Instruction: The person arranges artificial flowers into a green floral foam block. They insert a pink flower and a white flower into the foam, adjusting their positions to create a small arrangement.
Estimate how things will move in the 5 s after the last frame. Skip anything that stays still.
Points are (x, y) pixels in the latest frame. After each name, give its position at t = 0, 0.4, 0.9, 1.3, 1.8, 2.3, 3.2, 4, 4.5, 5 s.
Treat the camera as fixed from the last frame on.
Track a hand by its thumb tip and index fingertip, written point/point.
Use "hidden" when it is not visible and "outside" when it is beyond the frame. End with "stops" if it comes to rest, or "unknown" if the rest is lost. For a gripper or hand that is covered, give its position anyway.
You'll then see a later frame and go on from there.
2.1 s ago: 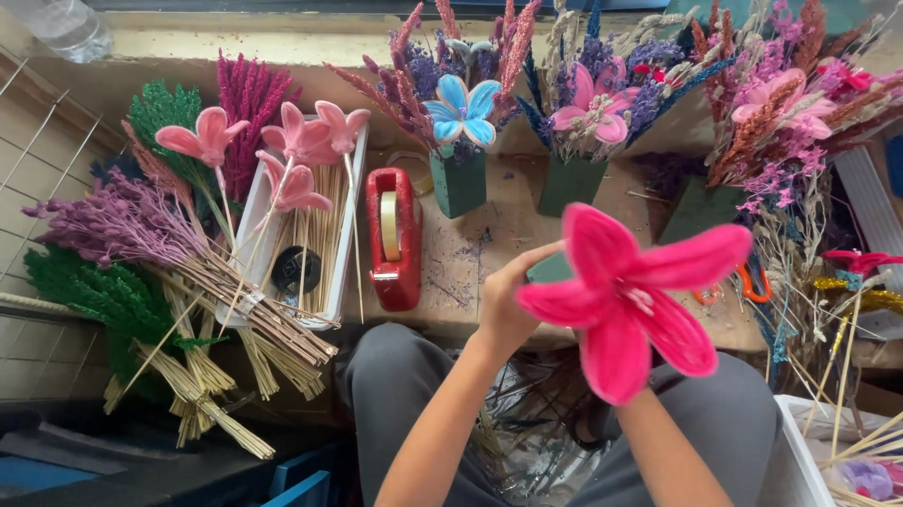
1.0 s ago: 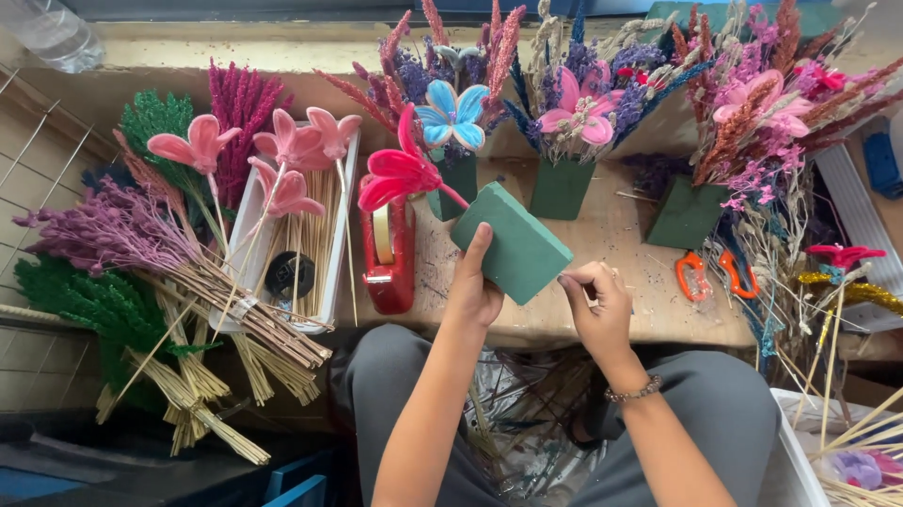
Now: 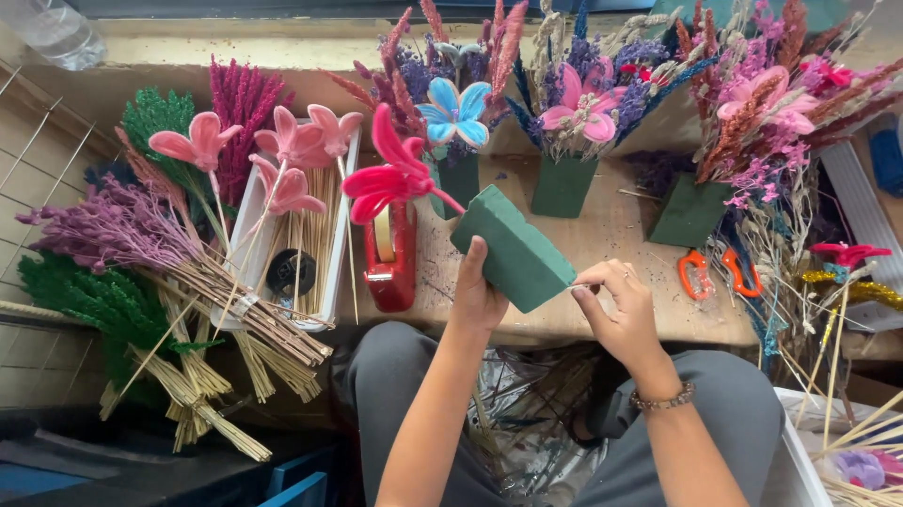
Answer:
green floral foam block: (514, 249) (528, 272) (565, 292) (508, 263) (467, 287) (471, 285) (481, 265) (466, 286) (467, 287) (503, 278)
hot pink pipe-cleaner flower: (394, 172) (386, 295) (543, 399) (397, 169) (389, 164) (393, 163) (378, 170) (377, 172) (372, 176) (377, 185)
short wooden stick piece: hidden hidden hidden (606, 259) (625, 271) stops
left hand: (477, 227)/(496, 225) (516, 301)/(499, 263) (569, 327)/(569, 285) (476, 244)/(500, 232) (439, 267)/(476, 244) (443, 266)/(481, 241) (451, 250)/(478, 230) (435, 275)/(472, 244) (437, 275)/(471, 245) (469, 267)/(493, 243)
right hand: (571, 287)/(574, 290) (592, 273)/(585, 279) (585, 264)/(576, 268) (611, 251)/(632, 229) (517, 340)/(513, 311) (519, 337)/(507, 308) (519, 342)/(516, 287) (519, 351)/(512, 326) (525, 348)/(518, 320) (525, 330)/(545, 311)

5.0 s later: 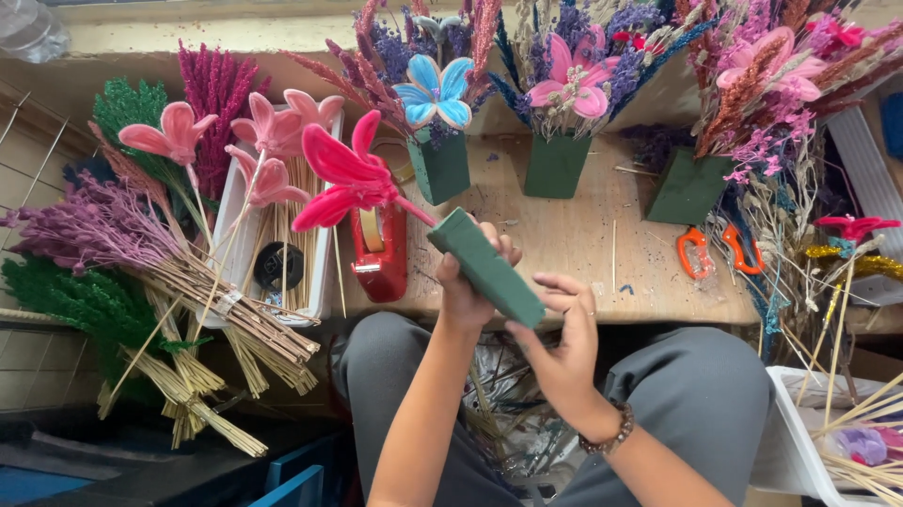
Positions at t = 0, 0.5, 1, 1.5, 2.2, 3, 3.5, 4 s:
green floral foam block: (487, 268) (495, 252) (495, 250) (487, 244) (499, 245) (502, 244) stops
hot pink pipe-cleaner flower: (348, 175) (356, 186) (357, 187) (351, 178) (367, 181) (374, 181) (382, 185) (394, 172)
left hand: (450, 258)/(476, 231) (466, 242)/(488, 233) (475, 242)/(483, 224) (457, 233)/(476, 214) (480, 236)/(482, 222) (482, 235)/(481, 220) (491, 235)/(485, 217) (500, 236)/(490, 215)
right hand: (511, 321)/(531, 300) (524, 294)/(539, 280) (522, 289)/(538, 272) (530, 292)/(526, 272) (518, 292)/(531, 271) (522, 286)/(541, 275) (527, 284)/(539, 274) (523, 285)/(534, 269)

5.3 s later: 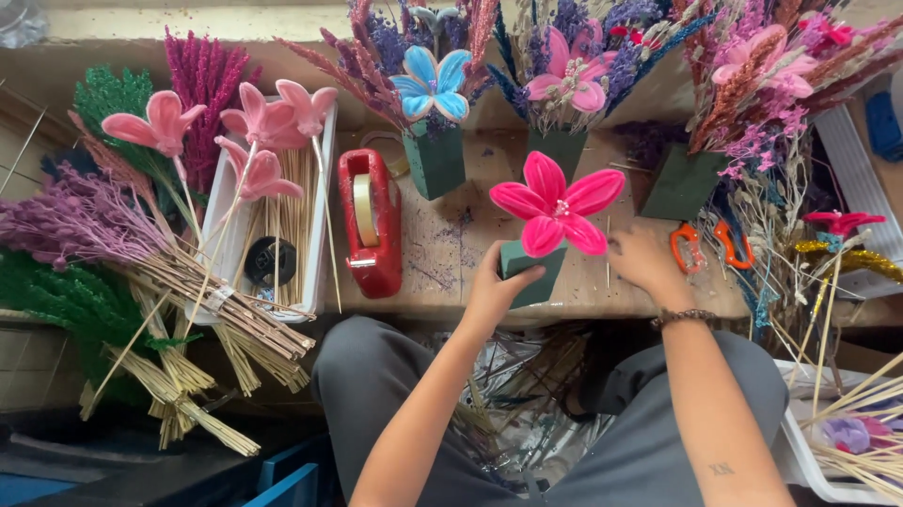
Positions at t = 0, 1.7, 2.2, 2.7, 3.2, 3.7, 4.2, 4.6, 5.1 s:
green floral foam block: (533, 270) (546, 248) (562, 276) (550, 276) (534, 269) (522, 265) hidden hidden hidden
hot pink pipe-cleaner flower: (559, 207) (531, 165) (570, 210) (559, 225) (562, 235) (562, 266) (530, 255) stops
white pipe-cleaner flower: hidden hidden hidden hidden outside (885, 64) (884, 126) (869, 96) (852, 91)
left hand: (549, 273)/(528, 252) (565, 244)/(535, 218) (577, 263)/(549, 215) (562, 270)/(546, 228) (545, 266)/(538, 231) (537, 280)/(536, 249) (515, 268)/(520, 263) (516, 277)/(519, 268) (466, 304)/(470, 290)

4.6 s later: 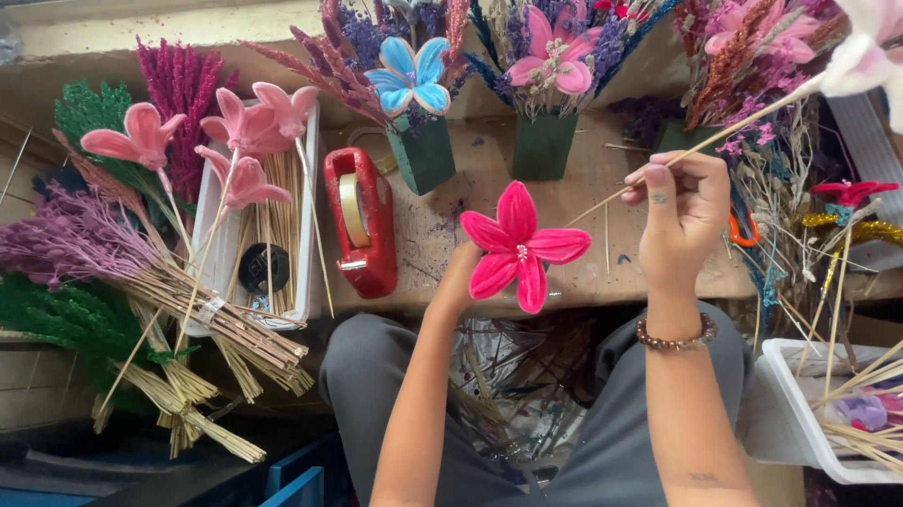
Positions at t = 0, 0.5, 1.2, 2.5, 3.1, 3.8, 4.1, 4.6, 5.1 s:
green floral foam block: hidden hidden hidden (501, 264) (502, 264) (500, 250) (502, 245) (527, 235) (528, 241)
hot pink pipe-cleaner flower: (522, 249) (523, 249) (526, 252) (541, 258) (540, 259) (492, 118) (447, 110) (610, 187) (619, 203)
white pipe-cleaner flower: (869, 56) (850, 52) (843, 49) (706, 88) (623, 160) (660, 115) (682, 89) (731, 29) (776, 32)
left hand: (510, 269)/(513, 259) (462, 298)/(465, 284) (510, 272)/(512, 248) (511, 270)/(513, 245) (514, 272)/(515, 248) (510, 234)/(495, 208) (500, 223)/(489, 205) (542, 247)/(521, 218) (548, 256)/(529, 223)
right hand: (659, 160)/(657, 163) (654, 157)/(652, 161) (650, 159)/(651, 163) (585, 193)/(590, 202) (556, 228)/(565, 236) (584, 207)/(571, 196) (583, 212)/(570, 200) (554, 218)/(566, 200) (555, 230)/(570, 221)

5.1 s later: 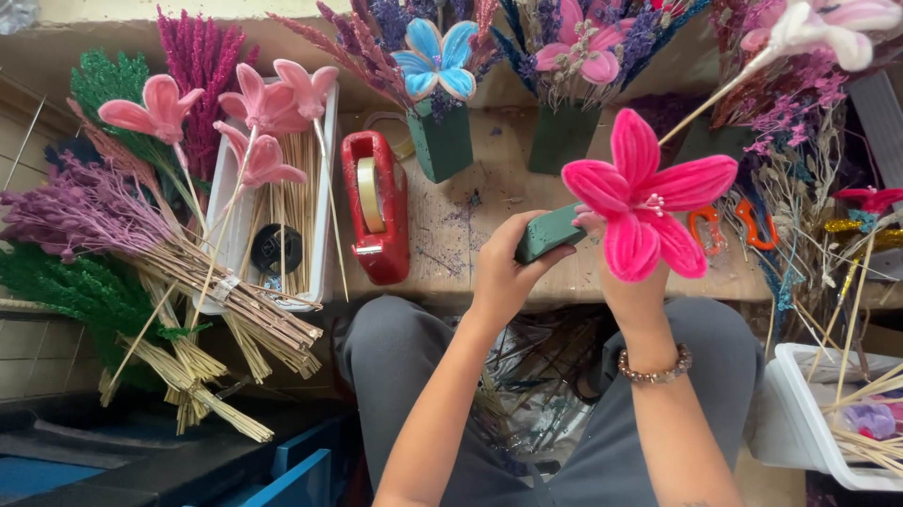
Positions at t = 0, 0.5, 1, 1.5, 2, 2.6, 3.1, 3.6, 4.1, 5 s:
green floral foam block: (550, 234) (554, 247) (570, 270) (567, 273) (569, 264) (559, 247) (528, 217) (510, 203) (511, 201) hidden
hot pink pipe-cleaner flower: (646, 199) (622, 182) (641, 200) (637, 183) (628, 158) (657, 220) (589, 254) (384, 135) (376, 148) (538, 259)
white pipe-cleaner flower: (825, 28) (787, 16) (839, 56) (814, 51) (733, 79) (751, 132) (676, 158) (390, 23) (371, 46) (599, 161)
left hand: (570, 249)/(552, 215) (567, 253)/(550, 221) (577, 271)/(566, 240) (577, 266)/(564, 242) (581, 255)/(567, 231) (578, 255)/(565, 224) (550, 243)/(538, 215) (481, 196)/(483, 177) (481, 196)/(482, 180) (548, 234)/(525, 203)
right hand: (578, 224)/(595, 215) (641, 200)/(641, 182) (648, 207)/(656, 201) (658, 196)/(654, 197) (606, 212)/(613, 212) (633, 232)/(644, 214) (646, 224)/(654, 205) (582, 239)/(561, 230) (557, 243)/(548, 266) (570, 243)/(565, 261)

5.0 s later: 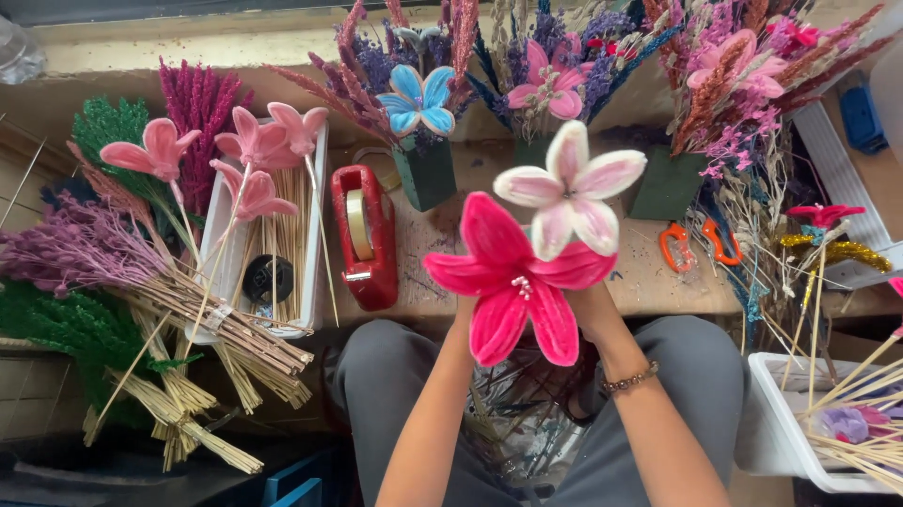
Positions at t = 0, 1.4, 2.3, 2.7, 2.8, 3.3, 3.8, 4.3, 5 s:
green floral foam block: hidden (533, 244) (519, 241) (520, 235) (524, 238) (570, 272) (580, 276) (574, 278) (511, 233)
hot pink pipe-cleaner flower: (519, 282) (479, 196) (394, 180) (391, 236) (408, 257) (608, 373) (633, 367) (635, 361) (409, 188)
white pipe-cleaner flower: (570, 189) (501, 102) (402, 102) (363, 137) (389, 152) (696, 326) (729, 335) (725, 330) (398, 97)
left hand: (527, 258)/(504, 229) (523, 245)/(506, 228) (476, 221)/(489, 220) (500, 246)/(473, 231) (517, 250)/(483, 234) (575, 295)/(567, 265) (573, 295)/(577, 269) (571, 300)/(574, 272) (493, 230)/(482, 225)
right hand: (549, 265)/(545, 283) (543, 267)/(535, 269) (564, 289)/(567, 300) (567, 259)/(563, 273) (565, 257)/(562, 273) (563, 272)/(572, 272) (600, 309)/(606, 305) (553, 277)/(558, 272) (551, 271)/(550, 266)

